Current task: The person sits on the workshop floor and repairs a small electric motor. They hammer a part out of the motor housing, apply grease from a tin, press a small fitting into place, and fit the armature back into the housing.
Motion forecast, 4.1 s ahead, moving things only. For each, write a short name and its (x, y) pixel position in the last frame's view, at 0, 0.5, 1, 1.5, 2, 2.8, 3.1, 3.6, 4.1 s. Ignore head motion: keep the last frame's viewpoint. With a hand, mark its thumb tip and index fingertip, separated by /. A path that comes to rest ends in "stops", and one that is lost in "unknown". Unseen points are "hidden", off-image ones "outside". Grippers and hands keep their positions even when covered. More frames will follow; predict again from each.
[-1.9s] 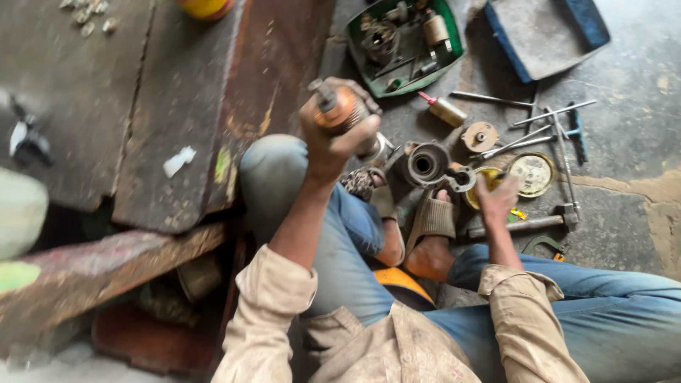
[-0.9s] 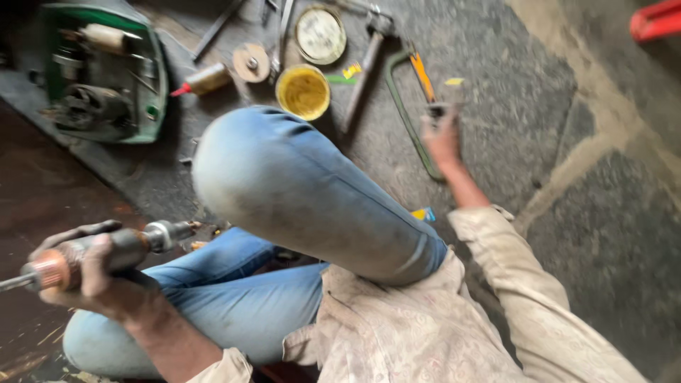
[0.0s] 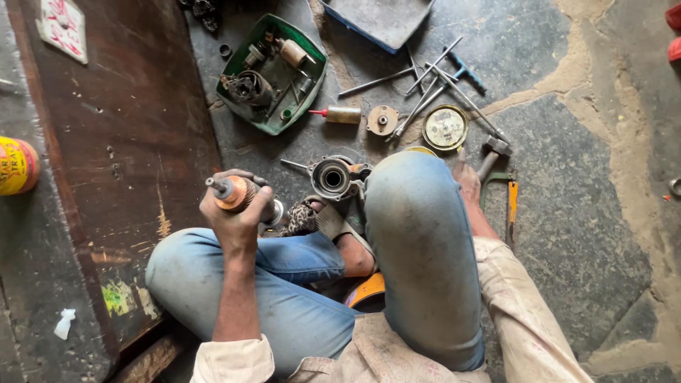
motor armature with copper windings and steel shaft: (245, 199) (249, 198) (246, 195) (237, 192) (232, 194) (238, 207) (240, 207) (247, 210) (264, 211)
left hand: (267, 187)/(248, 176) (271, 186)/(253, 173) (266, 181)/(247, 172) (257, 178)/(240, 169) (254, 180)/(237, 172) (234, 201)/(231, 178) (234, 202)/(234, 179) (228, 199)/(238, 178) (251, 201)/(258, 180)
right hand: (442, 168)/(465, 142) (464, 145)/(500, 113) (360, 22)/outside unknown

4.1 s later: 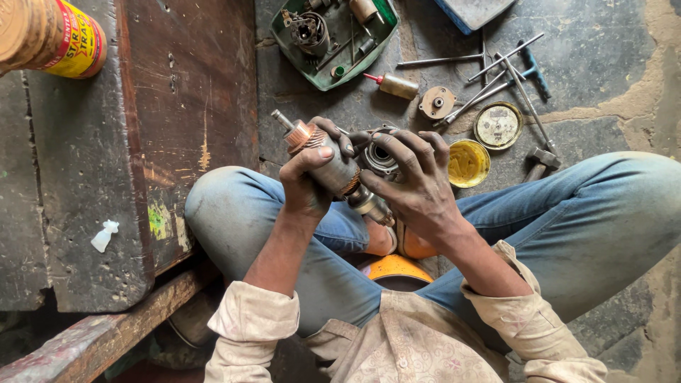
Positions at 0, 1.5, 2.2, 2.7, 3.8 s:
left hand: (324, 152)/(332, 132) (318, 155)/(329, 135) (319, 158)/(329, 135) (324, 163)/(336, 138) (310, 120)/(324, 122)
right hand: (376, 189)/(362, 176) (381, 198)/(360, 165) (387, 197)/(360, 176) (382, 188)/(367, 178) (355, 211)/(361, 170)

